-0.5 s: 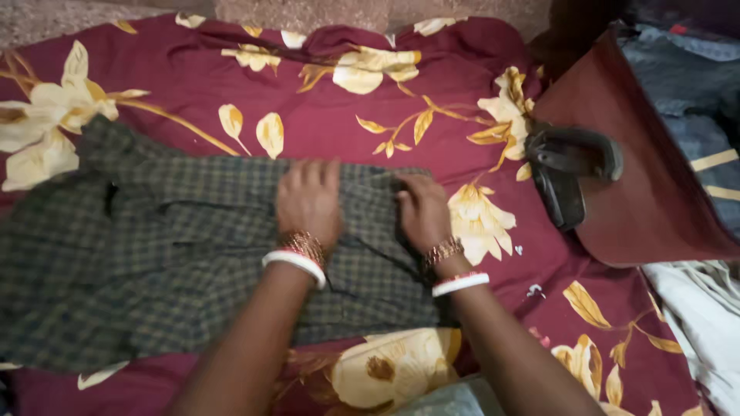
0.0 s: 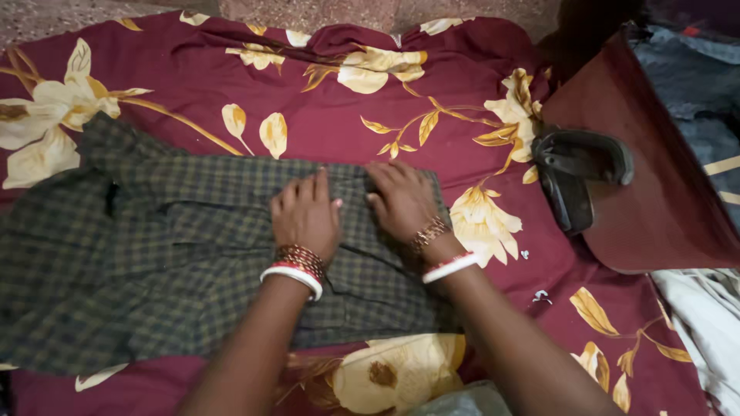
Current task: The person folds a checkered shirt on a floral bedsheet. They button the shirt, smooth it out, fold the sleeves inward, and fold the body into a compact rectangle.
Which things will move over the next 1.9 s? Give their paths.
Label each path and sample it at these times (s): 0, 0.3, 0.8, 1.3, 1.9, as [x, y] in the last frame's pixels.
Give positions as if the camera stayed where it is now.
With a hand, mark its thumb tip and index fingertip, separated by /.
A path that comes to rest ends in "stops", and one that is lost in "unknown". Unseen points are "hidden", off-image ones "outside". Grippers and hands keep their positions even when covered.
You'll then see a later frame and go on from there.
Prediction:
left hand: [340, 204]/[325, 176] [341, 185]/[332, 175] [307, 202]/[308, 171] [110, 234]/[51, 189] [248, 213]/[234, 181]
right hand: [374, 195]/[373, 169] [375, 177]/[378, 173] [326, 224]/[350, 190] [218, 258]/[234, 211] [254, 228]/[256, 211]

